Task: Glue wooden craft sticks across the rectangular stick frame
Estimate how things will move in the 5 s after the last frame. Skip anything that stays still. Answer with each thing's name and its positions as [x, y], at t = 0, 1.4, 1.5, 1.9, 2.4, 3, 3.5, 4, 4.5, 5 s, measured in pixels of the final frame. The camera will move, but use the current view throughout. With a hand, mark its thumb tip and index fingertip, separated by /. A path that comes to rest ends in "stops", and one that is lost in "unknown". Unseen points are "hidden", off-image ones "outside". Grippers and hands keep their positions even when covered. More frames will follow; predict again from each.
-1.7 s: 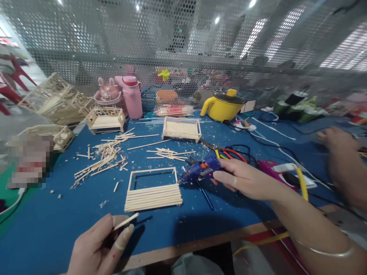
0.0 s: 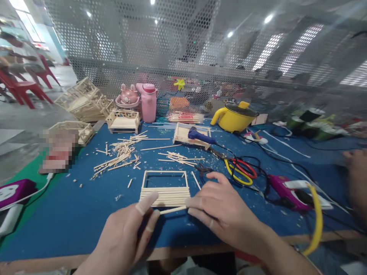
wooden craft stick: [171, 210] [170, 186] [173, 186] [174, 186] [174, 186] hidden hidden [164, 187] stops
left hand: [154, 219]/[156, 195] [157, 194]/[161, 179] [167, 194]/[169, 179] [170, 196]/[170, 182] [171, 197]/[172, 184] [169, 196]/[172, 184] [169, 196]/[174, 182] [148, 200]/[145, 176] [146, 200]/[143, 185] [147, 201]/[143, 186]
right hand: [190, 210]/[186, 207] [185, 183]/[185, 187] [185, 184]/[184, 188] [202, 189]/[192, 183] [186, 200]/[185, 182] [185, 200]/[184, 182] [185, 200]/[190, 179] [191, 203]/[196, 180] [185, 202]/[187, 183] [185, 202]/[184, 185]

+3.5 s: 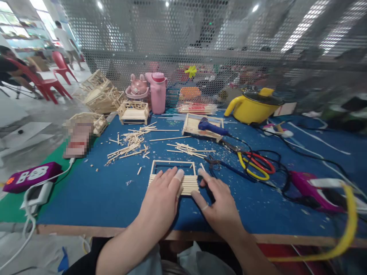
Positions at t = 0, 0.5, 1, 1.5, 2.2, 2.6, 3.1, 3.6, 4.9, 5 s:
wooden craft stick: hidden [173, 176] [173, 176] [173, 176] [173, 176] [173, 176] [161, 173] [161, 175] [167, 175] [167, 175]
left hand: [178, 185]/[183, 172] [157, 187]/[154, 163] [155, 187]/[152, 173] [156, 187]/[152, 174] [156, 187]/[151, 173] [158, 188]/[148, 171] [157, 185]/[141, 167] [149, 181]/[146, 169] [154, 184]/[144, 165] [154, 184]/[146, 166]
right hand: [194, 190]/[200, 170] [200, 193]/[206, 171] [194, 192]/[196, 174] [194, 192]/[194, 176] [189, 201]/[196, 171] [199, 198]/[215, 169] [194, 191]/[206, 167] [174, 172]/[166, 174] [172, 172]/[162, 176] [172, 172]/[161, 176]

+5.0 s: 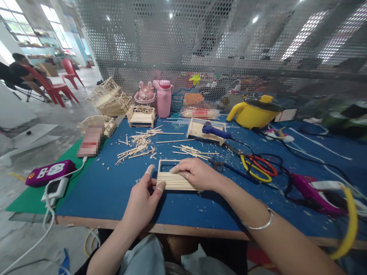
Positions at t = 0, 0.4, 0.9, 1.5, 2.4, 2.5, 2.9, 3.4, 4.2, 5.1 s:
left hand: [163, 181]/[154, 166] [163, 181]/[153, 164] [171, 186]/[167, 165] [188, 186]/[192, 171] [162, 188]/[162, 185] [149, 184]/[147, 185] [160, 189]/[144, 166] [164, 188]/[157, 172] [164, 187]/[157, 173] [140, 186]/[143, 197]
right hand: [178, 171]/[169, 175] [178, 172]/[167, 176] [215, 177]/[214, 168] [201, 188]/[198, 173] unknown

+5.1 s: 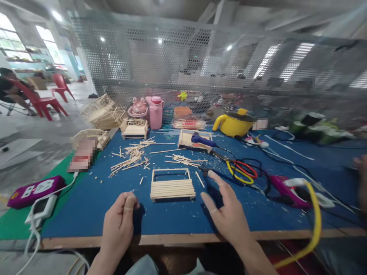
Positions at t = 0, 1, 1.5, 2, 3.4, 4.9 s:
short wooden stick: [200, 179] [194, 173] stops
left hand: [134, 195]/[137, 207] [168, 193]/[180, 181] [169, 194]/[180, 181] [182, 192]/[186, 177] [154, 204]/[148, 186] [138, 199]/[138, 194]
right hand: [203, 193]/[207, 174] [206, 176]/[199, 169] [198, 209]/[182, 177] [204, 204]/[201, 172] [175, 218]/[178, 181] [183, 165]/[180, 162]

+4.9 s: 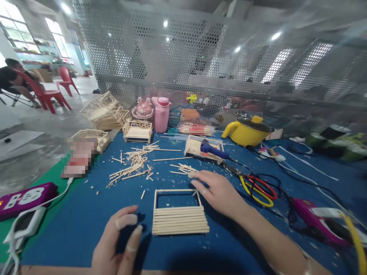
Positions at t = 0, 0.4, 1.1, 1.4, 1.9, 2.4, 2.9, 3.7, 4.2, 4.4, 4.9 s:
long wooden stick: [173, 159] [173, 159] [189, 200] [189, 204] [190, 204] [187, 205] [193, 188] [197, 243] [199, 245] [250, 242] [220, 230]
left hand: [139, 225]/[139, 218] [140, 219]/[142, 218] [139, 219]/[134, 197] [140, 222]/[129, 193] [143, 225]/[135, 192] [145, 227]/[134, 194] [141, 229]/[133, 205] [185, 245]/[188, 227] [179, 245]/[177, 214] [179, 249]/[186, 232] [168, 241]/[173, 239]
right hand: [193, 181]/[188, 176] [172, 161]/[172, 154] [202, 201]/[194, 202] [202, 203]/[191, 201] [207, 203]/[198, 194] [238, 207]/[228, 186] [223, 209]/[214, 203] [210, 263]/[190, 245] [218, 248]/[210, 250] [266, 220]/[255, 221] [247, 226]/[240, 226]

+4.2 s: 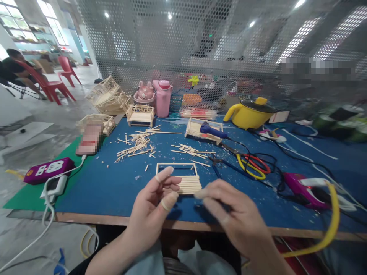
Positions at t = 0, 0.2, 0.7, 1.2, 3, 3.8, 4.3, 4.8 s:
long wooden stick: [192, 196] [232, 191] [210, 186] [192, 189] [206, 195] [209, 191] [196, 171] [188, 174]
left hand: [175, 192]/[174, 173] [174, 195]/[181, 187] [166, 193]/[171, 193] [160, 190]/[158, 187] [164, 196]/[156, 188] [154, 187]/[153, 180] [162, 190]/[148, 165] [168, 193]/[157, 172]
right hand: [206, 195]/[199, 197] [247, 173]/[240, 178] [231, 180]/[228, 183] [207, 188]/[204, 191] [229, 196]/[218, 194] [228, 186]/[222, 190] [186, 171]/[184, 174] [179, 173]/[172, 175]

